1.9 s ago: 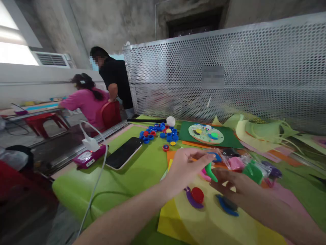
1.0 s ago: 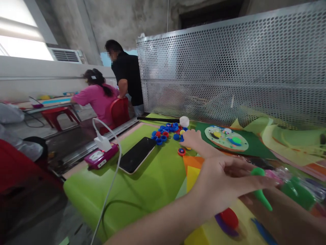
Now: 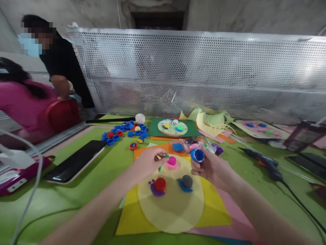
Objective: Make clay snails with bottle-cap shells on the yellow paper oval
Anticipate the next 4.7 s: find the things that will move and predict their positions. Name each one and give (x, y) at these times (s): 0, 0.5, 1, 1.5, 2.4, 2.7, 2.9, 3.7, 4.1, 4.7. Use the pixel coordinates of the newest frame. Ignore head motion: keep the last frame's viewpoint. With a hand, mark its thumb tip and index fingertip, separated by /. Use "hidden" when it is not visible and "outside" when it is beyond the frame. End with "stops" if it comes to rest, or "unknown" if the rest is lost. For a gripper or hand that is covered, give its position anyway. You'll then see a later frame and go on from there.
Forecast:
green clay snail body: (161, 166) (151, 166) (150, 168) stops
blue bottle cap: (198, 156) (192, 165) (184, 168) (188, 177) (192, 181) (194, 180) (192, 176) (196, 183) (194, 178) (190, 172)
left hand: (169, 158)/(170, 156) (159, 161)/(156, 159) (183, 174)/(184, 162) (188, 181)/(189, 168) (192, 186)/(195, 171) (196, 188)/(198, 171) (199, 189)/(193, 167) (203, 196)/(206, 176) (201, 184)/(203, 180) (185, 177)/(194, 163)
right hand: (199, 145)/(198, 159) (191, 160)/(193, 172) (188, 176)/(191, 171) (194, 173)/(194, 183) (197, 183)/(195, 190) (202, 171)/(203, 180) (204, 179)/(197, 178) (204, 188)/(203, 196) (200, 176)/(200, 188) (197, 174)/(195, 183)

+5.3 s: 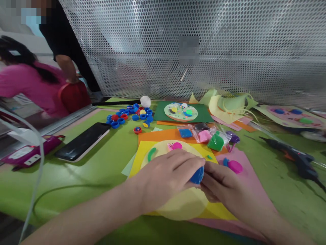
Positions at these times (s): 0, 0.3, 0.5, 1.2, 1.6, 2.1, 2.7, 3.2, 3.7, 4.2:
blue bottle cap: (197, 175) (198, 181) (201, 187) hidden hidden (200, 187) (205, 189) (206, 215) (196, 228) (194, 222)
left hand: (199, 180)/(204, 165) (195, 174)/(200, 169) (197, 177)/(201, 170) (199, 183)/(203, 170) (199, 193)/(206, 179) (204, 190)/(207, 167) (209, 195)/(212, 170) (216, 227)/(199, 213) outside outside/(179, 229)
right hand: (196, 171)/(199, 184) (198, 176)/(207, 189) (197, 179)/(211, 190) (199, 176)/(211, 193) (209, 180)/(215, 206) (224, 165)/(227, 182) (209, 185)/(215, 193) (204, 199)/(225, 214) (218, 204)/(209, 211) (195, 209)/(207, 215)

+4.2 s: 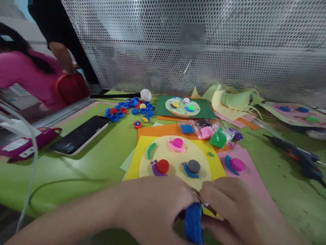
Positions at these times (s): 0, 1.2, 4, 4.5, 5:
blue bottle cap: (194, 223) (193, 195) (183, 161) (181, 149) (177, 140)
left hand: outside/(178, 229) (192, 217)/(192, 214) (190, 175)/(191, 160) (187, 162)/(189, 147) (187, 149)/(188, 134)
right hand: (197, 210)/(209, 215) (241, 195)/(255, 211) unknown

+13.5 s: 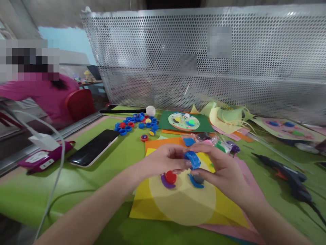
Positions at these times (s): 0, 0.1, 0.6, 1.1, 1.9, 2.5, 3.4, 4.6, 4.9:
green clay snail body: (158, 168) (158, 168) (160, 160) (160, 155) (176, 148) (183, 153) (187, 155) (189, 152) (189, 155)
blue bottle cap: (192, 160) (197, 157) (192, 159) (191, 159) (192, 151) (196, 158) (195, 158) (197, 156) (198, 157)
left hand: (194, 164)/(194, 165) (186, 164)/(187, 160) (163, 161)/(158, 161) (161, 156)/(159, 162) (181, 143)/(179, 138) (187, 151)/(185, 146) (187, 154)/(190, 147) (190, 159)/(187, 139) (189, 163)/(183, 152)
right hand: (192, 169)/(193, 152) (194, 163)/(196, 149) (194, 165)/(194, 155) (191, 164)/(191, 155) (190, 155)/(193, 147) (197, 164)/(196, 152) (200, 162)/(199, 150) (201, 161)/(201, 149) (201, 161)/(201, 150)

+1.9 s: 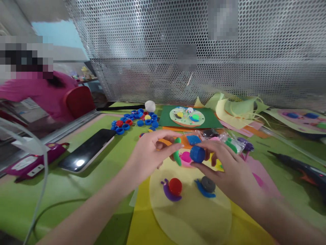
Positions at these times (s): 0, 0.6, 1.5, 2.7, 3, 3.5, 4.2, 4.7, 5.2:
green clay snail body: (177, 153) (186, 160) (191, 163) (195, 160) (195, 163) stops
blue bottle cap: (198, 154) (203, 165) (202, 166) (205, 163) (206, 165) (205, 166) (204, 162) (203, 163) (201, 164)
left hand: (183, 146)/(181, 138) (191, 158)/(189, 149) (191, 160)/(195, 152) (195, 168)/(191, 141) (194, 173)/(186, 157) (194, 176)/(191, 148) (190, 155)/(185, 161) (187, 160)/(190, 165) (186, 161)/(186, 164)
right hand: (196, 160)/(198, 150) (204, 173)/(203, 157) (208, 171)/(206, 154) (209, 169)/(210, 154) (211, 171)/(210, 156) (213, 172)/(209, 156) (213, 170)/(208, 154) (214, 172)/(206, 156) (212, 173)/(204, 158)

